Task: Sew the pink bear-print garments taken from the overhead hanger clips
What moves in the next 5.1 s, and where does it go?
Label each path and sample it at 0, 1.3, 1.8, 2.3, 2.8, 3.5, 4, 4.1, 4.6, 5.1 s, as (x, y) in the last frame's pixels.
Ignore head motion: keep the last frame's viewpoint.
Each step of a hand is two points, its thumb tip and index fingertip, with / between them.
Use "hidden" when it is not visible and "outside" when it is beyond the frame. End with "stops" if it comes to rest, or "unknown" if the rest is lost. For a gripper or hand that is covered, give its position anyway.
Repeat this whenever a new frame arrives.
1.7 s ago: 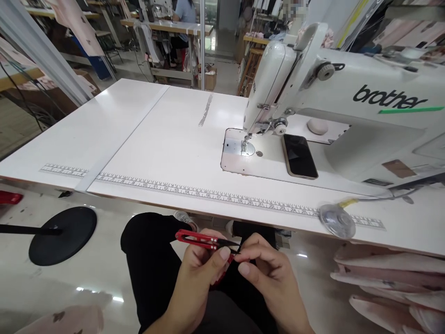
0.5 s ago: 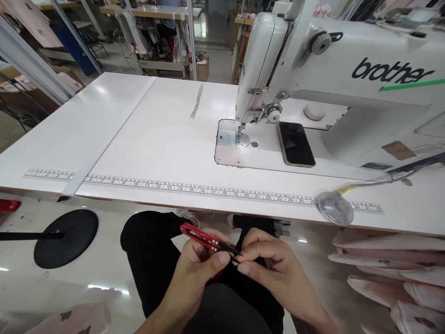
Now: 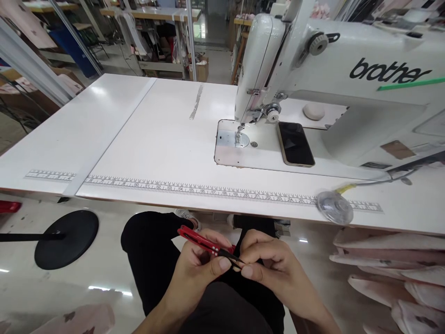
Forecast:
red thread snips: (209, 246) (206, 253) (203, 236) (203, 235) (206, 237) (206, 243) (204, 253) (203, 254) (197, 238) (206, 234)
left hand: (229, 259)/(226, 247) (231, 270)/(228, 269) (223, 240)/(216, 221) (222, 241)/(216, 222) (223, 244)/(220, 225) (224, 252)/(222, 228) (228, 264)/(227, 234) (226, 268)/(226, 236) (216, 244)/(210, 217) (223, 239)/(216, 216)
right hand: (241, 269)/(238, 274) (243, 241)/(250, 256) (237, 246)/(232, 253) (233, 250)/(231, 251) (233, 254)/(234, 255) (238, 256)/(239, 265) (237, 264)/(246, 277) (235, 269)/(244, 278) (246, 238)/(247, 253) (243, 244)/(235, 253)

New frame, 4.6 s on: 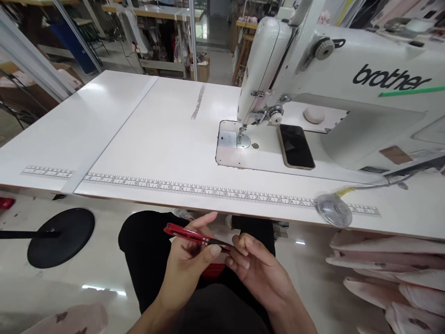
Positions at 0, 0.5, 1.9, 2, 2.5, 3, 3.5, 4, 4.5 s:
red thread snips: (199, 238) (207, 234) (210, 241) (211, 242) (209, 268) (209, 237) (208, 235) (203, 235) (209, 237)
left hand: (218, 245)/(212, 217) (225, 239)/(218, 217) (231, 248)/(224, 221) (232, 251)/(227, 222) (232, 287)/(225, 235) (214, 241)/(217, 234) (212, 236)/(212, 235) (216, 237)/(212, 236) (227, 239)/(221, 246)
right hand: (248, 239)/(249, 254) (246, 245)/(237, 254) (244, 249)/(248, 260) (244, 250)/(249, 262) (257, 233)/(261, 246) (263, 230)/(259, 239) (266, 238)/(256, 261) (248, 237)/(243, 234) (242, 243)/(238, 240)

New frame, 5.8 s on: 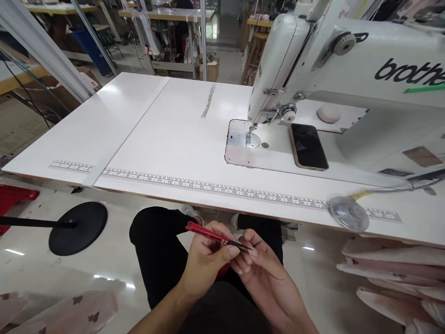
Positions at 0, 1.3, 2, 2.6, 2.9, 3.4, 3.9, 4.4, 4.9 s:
red thread snips: (218, 238) (215, 232) (212, 230) (212, 227) (213, 228) (214, 228) (217, 229) (227, 242) (240, 240)
left hand: (237, 247)/(232, 244) (231, 240)/(226, 229) (228, 235)/(222, 227) (228, 233)/(223, 227) (228, 233)/(223, 227) (228, 234)/(223, 227) (230, 235)/(230, 231) (241, 252)/(238, 249) (232, 243)/(237, 260)
right hand: (249, 247)/(248, 241) (253, 236)/(250, 230) (267, 228)/(267, 253) (270, 228)/(272, 246) (276, 232)/(270, 241) (281, 228)/(272, 236) (274, 222)/(269, 242) (245, 242)/(229, 231) (255, 244)/(243, 242)

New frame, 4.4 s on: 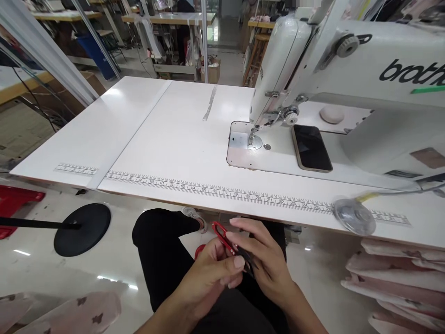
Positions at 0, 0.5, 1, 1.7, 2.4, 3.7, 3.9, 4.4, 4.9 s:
red thread snips: (229, 246) (243, 243) (262, 259) (240, 264) (234, 254) stops
left hand: (244, 256)/(241, 253) (234, 247)/(240, 264) (200, 219)/(201, 234) (208, 223)/(212, 231) (216, 226)/(222, 219) (215, 229)/(218, 222) stops
right hand: (247, 245)/(231, 235) (258, 247)/(246, 245) (267, 245)/(256, 260) (238, 252)/(236, 273) (230, 236)/(231, 256) stops

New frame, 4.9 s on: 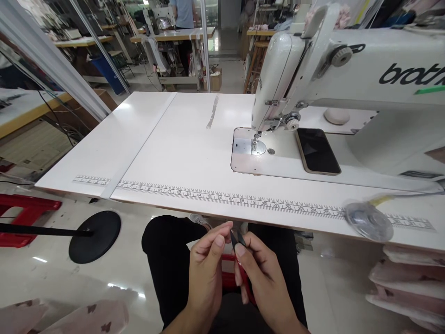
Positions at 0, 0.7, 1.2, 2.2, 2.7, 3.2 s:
left hand: (221, 236)/(224, 231) (219, 241)/(225, 241) (221, 242)/(228, 242) stops
right hand: (236, 244)/(238, 265) (236, 258)/(240, 277) (237, 259)/(239, 275) (241, 264)/(238, 272) stops

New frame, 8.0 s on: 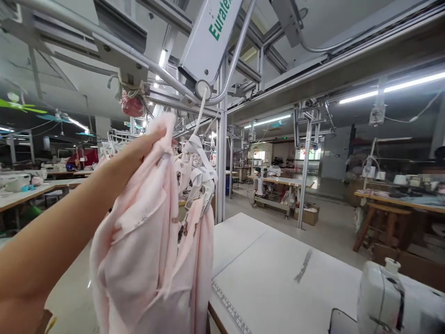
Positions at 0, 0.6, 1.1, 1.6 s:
pink bear-print garment: (149, 241) (289, 303) (260, 304) (258, 317)
left hand: (170, 129)/(174, 145) (388, 246)/(340, 213) (235, 255)/(243, 247) outside/(345, 333)

